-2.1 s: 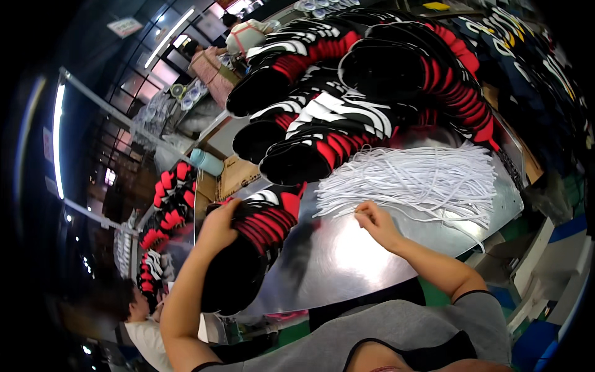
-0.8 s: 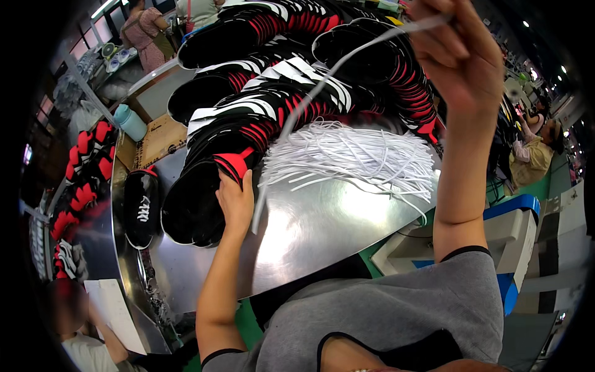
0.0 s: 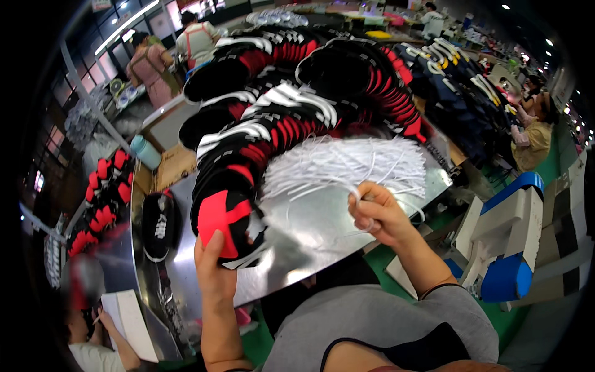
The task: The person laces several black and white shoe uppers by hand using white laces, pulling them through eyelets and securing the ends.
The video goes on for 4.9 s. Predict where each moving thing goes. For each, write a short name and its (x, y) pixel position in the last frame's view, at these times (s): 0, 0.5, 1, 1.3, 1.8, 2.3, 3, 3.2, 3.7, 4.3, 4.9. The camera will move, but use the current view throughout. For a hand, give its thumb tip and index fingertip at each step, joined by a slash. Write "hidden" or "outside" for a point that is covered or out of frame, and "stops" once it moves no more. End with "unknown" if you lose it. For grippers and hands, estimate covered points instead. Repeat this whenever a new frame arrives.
black and white shoe upper with red heel: (232, 230) (253, 259) (256, 250) (255, 241) (256, 244) (249, 249) (252, 260) (254, 254) (250, 252) (226, 232) (256, 255)
flat white shoelace: (325, 186) (303, 254) (305, 234) (300, 241) (297, 244) (278, 245) (281, 253) (307, 253) (286, 269) (257, 244) (289, 249)
small lacing hook tool: hidden (301, 230) (292, 225) (298, 230) (295, 242) (291, 240) (287, 249) (304, 219) (291, 211) (291, 261) (312, 245)
left hand: (214, 231)/(217, 210) (220, 281)/(209, 268) (267, 236)/(284, 245) (263, 231)/(275, 231) (267, 239)/(270, 235) (268, 246)/(267, 239) (267, 257)/(271, 252) (262, 253)/(268, 248) (263, 268)/(259, 261) (233, 254)/(228, 248) (265, 266)/(260, 257)
right hand: (355, 204)/(350, 207) (288, 238)/(287, 240) (278, 226)/(278, 228) (284, 233)/(284, 236) (285, 245)/(287, 239) (282, 244)/(285, 238) (287, 247)/(287, 236) (290, 232)/(289, 216) (273, 223)/(276, 209) (282, 270)/(286, 268) (301, 257)/(298, 253)

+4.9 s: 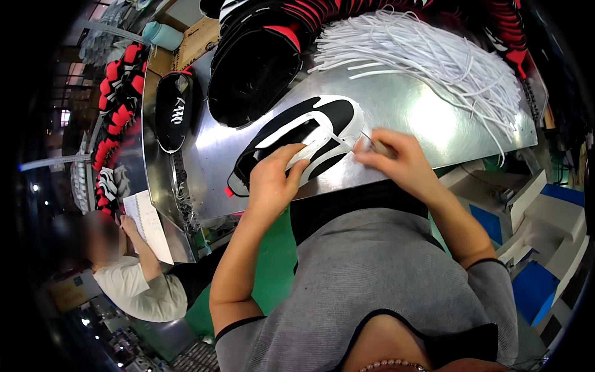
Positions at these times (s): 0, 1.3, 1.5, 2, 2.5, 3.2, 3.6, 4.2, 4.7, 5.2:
black and white shoe upper with red heel: (297, 144) (302, 137) (305, 139) (303, 136) (298, 141) (310, 138) (319, 121) (331, 100) (328, 124) (334, 121)
flat white shoelace: (346, 144) (334, 106) (330, 102) (362, 156) (343, 171) (348, 164) (280, 135) (346, 105) (353, 123) (361, 134)
small lacing hook tool: (379, 147) (344, 141) (337, 137) (378, 91) (377, 105) (381, 107) (401, 101) (405, 98) (373, 98) (370, 110)
left hand: (307, 160)/(303, 145) (322, 135)/(313, 137) (326, 146)/(325, 135) (314, 167)/(324, 151) (337, 148)/(337, 155) (322, 136)/(322, 131) (183, 162)/(182, 162) (324, 99)/(322, 94) (334, 92)/(340, 122) (346, 111)/(342, 112)
right hand: (360, 160)/(358, 152) (342, 142)/(347, 139) (335, 140)/(341, 131) (365, 114)/(369, 95) (354, 120)/(363, 98) (363, 115)/(370, 106) (381, 101)/(384, 94) (383, 102)/(384, 93) (354, 103)/(358, 91) (359, 113)/(366, 98)

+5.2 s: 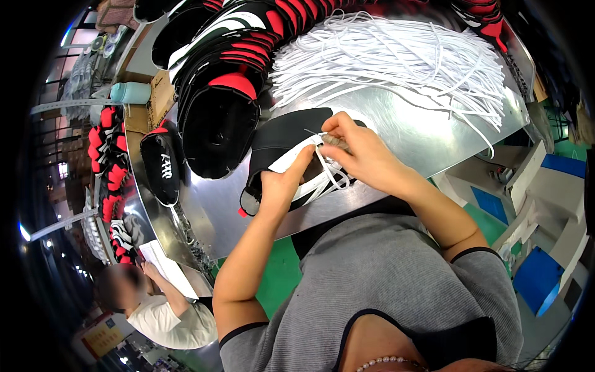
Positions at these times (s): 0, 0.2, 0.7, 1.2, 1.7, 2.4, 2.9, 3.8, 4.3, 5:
black and white shoe upper with red heel: (302, 160) (302, 157) (304, 165) (306, 167) (296, 160) (294, 157) (295, 154) stops
flat white shoelace: (330, 167) (331, 167) (340, 169) (335, 159) (321, 149) (318, 156) (312, 154) (305, 149) (311, 148) (311, 149)
small lacing hook tool: (334, 141) (341, 144) hidden hidden hidden (352, 142) (341, 174) (323, 169) (328, 168) (337, 165)
left hand: (310, 147)/(309, 148) (310, 147)/(310, 150) (312, 156)/(316, 166) (313, 171)/(313, 165) (307, 193)/(301, 193) (317, 185)/(310, 186) (308, 172)/(298, 180) (299, 169)/(284, 166) (306, 169)/(290, 163) (306, 170)/(295, 165)
right hand: (323, 149)/(328, 129) (333, 147)/(337, 140) (330, 141)/(330, 135) (317, 125)/(317, 117) (320, 112)/(319, 105) (343, 126)/(333, 127) (332, 175)/(331, 170) (321, 174)/(323, 168) (326, 174)/(326, 166) (324, 174)/(315, 163)

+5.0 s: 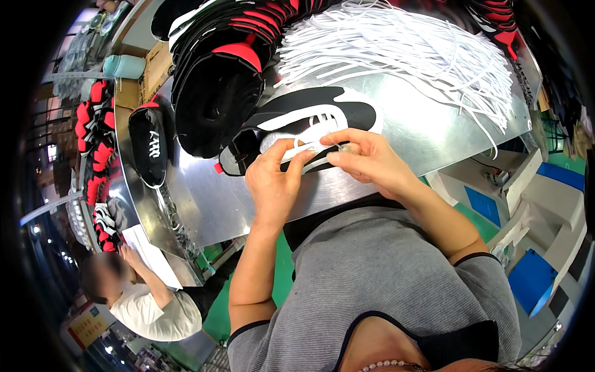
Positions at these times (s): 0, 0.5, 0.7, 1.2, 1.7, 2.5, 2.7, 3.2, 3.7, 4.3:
black and white shoe upper with red heel: (300, 130) (310, 134) (305, 136) (316, 133) (320, 133) (309, 144) (307, 148) (309, 158) (309, 158) (306, 151)
flat white shoelace: (318, 130) (312, 142) (345, 145) (348, 137) (347, 136) (338, 168) (341, 176) (336, 163) (341, 176) (334, 166)
small lacing hook tool: (346, 149) (344, 154) (395, 135) (358, 166) (353, 163) (357, 159) (331, 159) (337, 125) (352, 151) (346, 146)
left hand: (310, 152)/(299, 146) (319, 161)/(310, 154) (325, 160)/(315, 155) (326, 158)/(315, 154) (327, 161)/(315, 157) (322, 177)/(325, 174) (323, 181)/(325, 178) (331, 182)/(311, 153) (321, 162)/(302, 140) (320, 155)/(294, 131)
right hand: (332, 156)/(321, 145) (330, 131)/(311, 143) (377, 136)/(353, 129) (352, 170)/(353, 162) (350, 168)/(356, 164) (356, 159)/(339, 147) (338, 169)/(329, 157) (318, 137)/(312, 129) (343, 156)/(346, 147) (341, 151)/(348, 146)

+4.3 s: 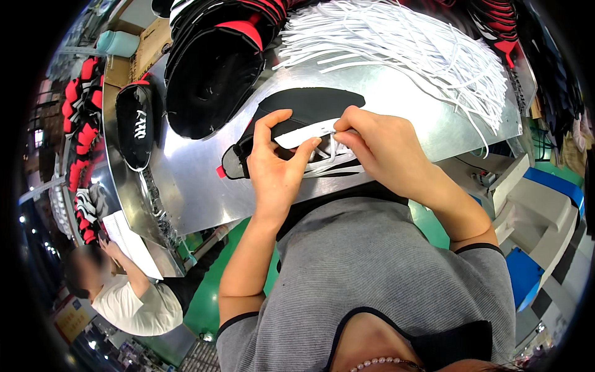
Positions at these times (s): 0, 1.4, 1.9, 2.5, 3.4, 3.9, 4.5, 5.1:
black and white shoe upper with red heel: (302, 135) (311, 121) (309, 112) (310, 125) (313, 126) (312, 130) (298, 145) (308, 144)
flat white shoelace: (330, 151) (337, 134) (334, 115) (335, 117) (338, 112) (335, 123) (328, 156) (337, 159)
small lacing hook tool: (344, 131) hidden (368, 133) (366, 119) (370, 148) (365, 149) (321, 138) (338, 136)
left hand: (316, 139)/(291, 114) (318, 142)/(313, 133) (324, 144)/(320, 139) (320, 143)/(318, 126) (335, 140)/(320, 135) (330, 149)/(324, 146) (315, 161)/(317, 155) (326, 165)/(331, 157)
right hand: (339, 136)/(346, 131) (356, 194)/(344, 191) (349, 140)/(349, 136) (344, 123)/(342, 116) (359, 148)/(363, 141) (360, 154)/(367, 140) (330, 146)/(325, 135) (340, 149)/(336, 134)

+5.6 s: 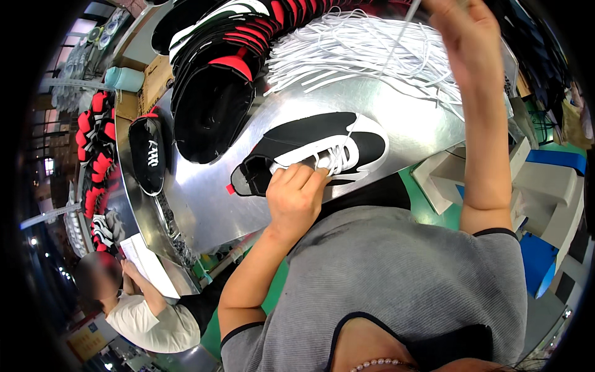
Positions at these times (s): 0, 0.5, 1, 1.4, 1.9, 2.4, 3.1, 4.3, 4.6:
black and white shoe upper with red heel: (311, 153) (300, 159) (300, 156) (302, 153) (305, 154) (303, 156) (305, 146) (301, 151) (303, 146)
flat white shoelace: (339, 153) (323, 158) (328, 159) (330, 159) (330, 159) (326, 158) (319, 145) (316, 141) (314, 138)
small lacing hook tool: (327, 138) (326, 128) (342, 141) (337, 142) (344, 133) (350, 125) (342, 180) (344, 172) (328, 163)
left hand: (325, 179)/(324, 170) (307, 150)/(292, 136) (317, 153)/(296, 139) (314, 153)/(294, 140) (307, 155)/(295, 132) (322, 169)/(306, 137) (293, 139)/(286, 125) (314, 169)/(301, 161) (317, 173)/(314, 159)
right hand: outside (315, 139)/(314, 134) (336, 146)/(339, 142) (335, 147)/(340, 143) (330, 140)/(331, 133) (335, 130)/(332, 118) (329, 184)/(322, 173) (334, 175)/(339, 168) (318, 163)/(325, 160)

